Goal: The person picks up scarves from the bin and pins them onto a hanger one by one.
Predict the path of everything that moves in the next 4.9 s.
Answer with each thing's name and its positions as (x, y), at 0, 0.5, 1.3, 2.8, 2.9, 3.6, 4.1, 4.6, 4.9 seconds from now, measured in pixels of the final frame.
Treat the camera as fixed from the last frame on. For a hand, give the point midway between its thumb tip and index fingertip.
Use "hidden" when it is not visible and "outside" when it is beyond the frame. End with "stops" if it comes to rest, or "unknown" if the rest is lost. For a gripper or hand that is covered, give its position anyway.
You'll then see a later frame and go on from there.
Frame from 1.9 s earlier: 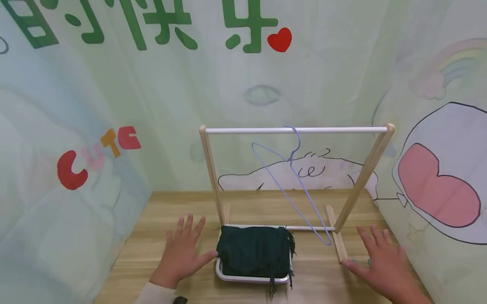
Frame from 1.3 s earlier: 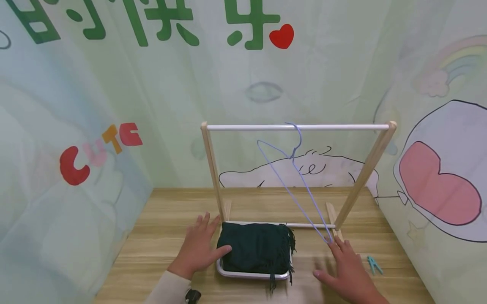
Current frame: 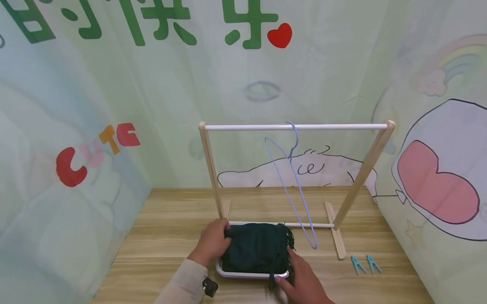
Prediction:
dark green fringed scarf: (256, 248) (257, 247) (250, 244) (214, 244) (213, 246) (205, 248) (217, 247) (238, 249) (262, 246)
light blue wire hanger: (292, 177) (292, 177) (292, 177) (292, 177) (292, 177) (288, 179) (287, 175) (301, 184) (298, 190)
left hand: (220, 233) (225, 232) (211, 221) (171, 196) (169, 198) (162, 198) (180, 199) (205, 193) (228, 191)
right hand: (271, 260) (272, 261) (272, 260) (274, 247) (276, 239) (262, 223) (299, 222) (331, 238) (331, 246)

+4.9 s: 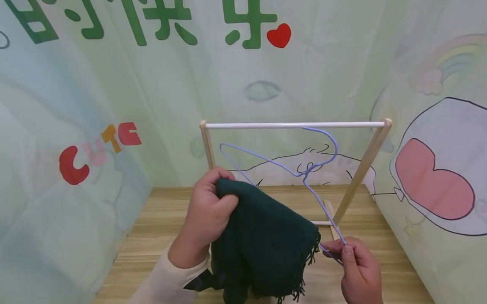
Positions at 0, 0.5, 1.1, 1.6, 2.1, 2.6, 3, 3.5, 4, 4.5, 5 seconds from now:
dark green fringed scarf: (262, 241) (272, 239) (271, 240) (266, 244) (273, 245) (295, 241) (293, 239) (299, 247) (296, 249) (298, 247) (288, 244)
light blue wire hanger: (297, 186) (280, 200) (264, 221) (258, 228) (273, 214) (297, 194) (291, 193) (296, 196) (296, 197) (296, 198) (298, 201)
left hand: (228, 187) (244, 184) (247, 181) (237, 176) (243, 178) (247, 202) (260, 209) (256, 220) (248, 212) (245, 217) (233, 212)
right hand: (329, 242) (325, 253) (314, 262) (315, 260) (330, 247) (349, 232) (341, 229) (346, 231) (348, 232) (349, 231) (354, 231)

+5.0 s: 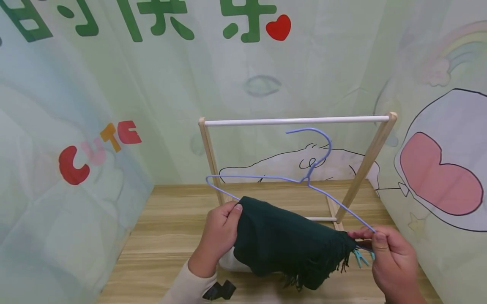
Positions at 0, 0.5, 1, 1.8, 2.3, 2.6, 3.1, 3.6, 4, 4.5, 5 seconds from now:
dark green fringed scarf: (289, 242) (291, 244) (295, 262) (291, 250) (289, 239) stops
light blue wire hanger: (300, 198) (298, 203) (298, 212) (293, 202) (290, 193) (287, 192) (288, 192) (288, 192) (289, 190) stops
turquoise clothespin: (360, 258) (360, 258) (360, 258) (360, 258) (360, 258) (360, 258) (359, 256) (360, 258) (370, 248) (395, 226) (378, 213)
left hand: (233, 211) (210, 187) (217, 208) (212, 205) stops
right hand: (357, 229) (359, 231) (358, 227) (381, 228) (359, 257) (354, 258) (353, 263) (355, 263) (365, 249) (389, 228) (378, 213)

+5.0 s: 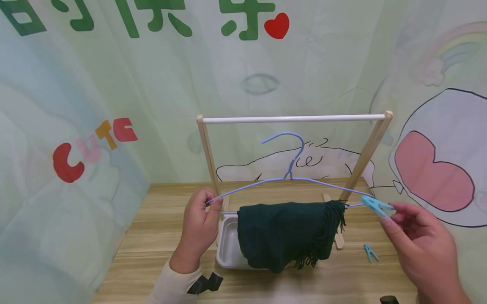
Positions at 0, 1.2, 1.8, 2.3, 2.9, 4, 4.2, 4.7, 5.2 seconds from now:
dark green fringed scarf: (288, 235) (285, 239) (288, 246) (287, 251) (290, 234) stops
light blue wire hanger: (290, 189) (295, 190) (300, 191) (304, 192) (306, 193) (297, 191) stops
turquoise clothespin: (377, 207) (290, 205) (265, 213) (257, 216) (253, 215) (251, 212) stops
left hand: (210, 200) (216, 201) (220, 202) (223, 204) (225, 207) (218, 203) stops
right hand: (374, 210) (287, 205) (268, 213) (259, 213) (252, 214) (287, 215) (313, 213) (367, 221) (367, 251)

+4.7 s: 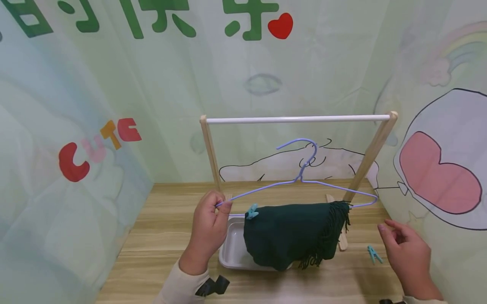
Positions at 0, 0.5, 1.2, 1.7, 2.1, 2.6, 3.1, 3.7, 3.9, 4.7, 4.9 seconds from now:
turquoise clothespin: (374, 254) (374, 254) (374, 254) (375, 255) (382, 238) (386, 209) (352, 213) (348, 213) (347, 211) (348, 215) (352, 219)
right hand: (371, 222) (371, 253) (368, 262) (370, 261) (380, 239) (388, 211) (350, 212) (342, 212) (341, 210) (357, 196) (354, 205)

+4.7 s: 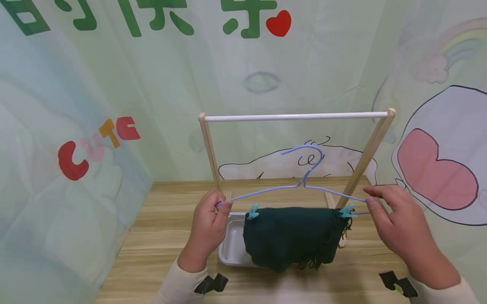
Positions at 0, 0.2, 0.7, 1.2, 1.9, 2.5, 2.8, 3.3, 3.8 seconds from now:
dark green fringed scarf: (294, 238) (296, 240) (303, 244) (312, 246) (317, 217) (308, 199) (303, 202) (295, 203) (294, 201)
light blue wire hanger: (301, 195) (300, 196) (308, 198) (318, 196) (331, 162) (307, 156) (302, 159) (297, 161) (296, 160)
turquoise clothespin: (253, 212) (253, 212) (259, 214) (265, 211) (275, 173) (275, 160) (272, 165) (265, 165) (265, 163)
turquoise clothespin: (346, 212) (349, 215) (360, 223) (372, 223) (379, 201) (341, 188) (335, 193) (330, 194) (326, 195)
left hand: (219, 204) (219, 203) (229, 200) (195, 165) (213, 168) (212, 167) (212, 168) (213, 168) (210, 175)
right hand: (355, 194) (352, 202) (366, 212) (379, 210) (389, 192) (349, 183) (342, 189) (335, 190) (343, 194)

